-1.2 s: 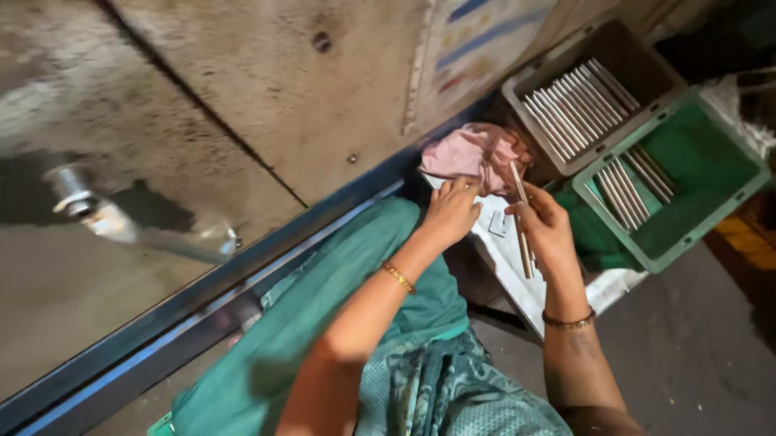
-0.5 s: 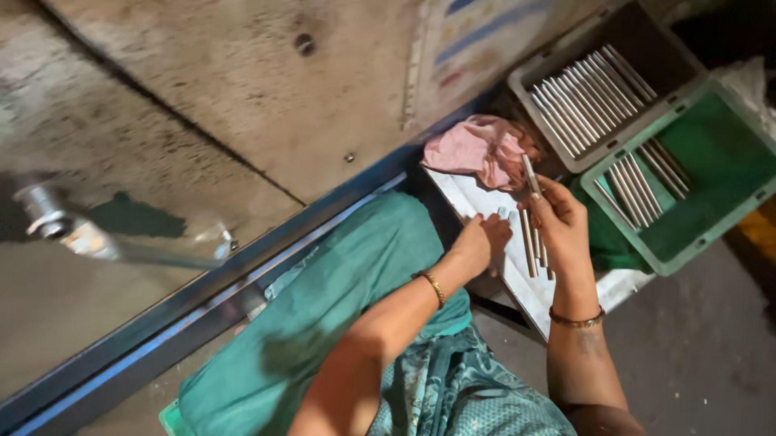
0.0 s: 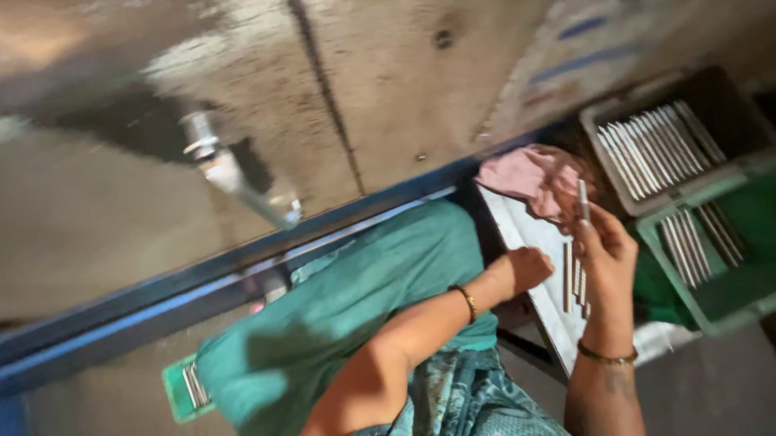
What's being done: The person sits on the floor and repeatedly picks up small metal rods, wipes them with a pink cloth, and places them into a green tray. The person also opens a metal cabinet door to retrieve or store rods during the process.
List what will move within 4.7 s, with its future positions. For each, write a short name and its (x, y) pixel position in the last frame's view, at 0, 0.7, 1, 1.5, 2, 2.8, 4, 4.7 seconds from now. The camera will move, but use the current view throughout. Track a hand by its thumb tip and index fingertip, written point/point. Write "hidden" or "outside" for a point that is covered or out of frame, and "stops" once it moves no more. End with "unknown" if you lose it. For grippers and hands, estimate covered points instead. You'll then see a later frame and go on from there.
shiny metal rod: (586, 219) (446, 242) (361, 292) (344, 309) (359, 299) (337, 306) (480, 265) (583, 228)
small flat metal gauge: (487, 253) (381, 260) (320, 293) (307, 311) (319, 307) (317, 292) (460, 275) (546, 238)
left hand: (537, 272)/(540, 269) (374, 235)/(389, 245) (306, 258)/(329, 281) (298, 271)/(321, 296) (310, 268)/(331, 294) (305, 257)/(328, 282) (461, 253)/(466, 256) (537, 242)/(535, 234)
right hand: (583, 224)/(580, 207) (439, 244)/(432, 229) (356, 299)/(349, 289) (341, 317)/(338, 305) (353, 303)/(353, 304) (338, 315)/(322, 294) (477, 271)/(468, 254) (582, 232)/(578, 214)

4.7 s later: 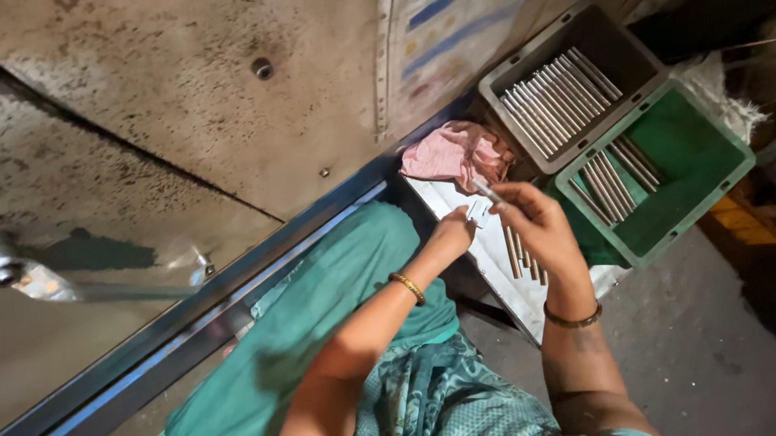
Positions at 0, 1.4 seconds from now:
pink cloth: (456, 155) (434, 152)
left hand: (473, 218)/(470, 210) (457, 188)/(461, 162)
right hand: (500, 208)/(493, 190) (470, 149)/(461, 129)

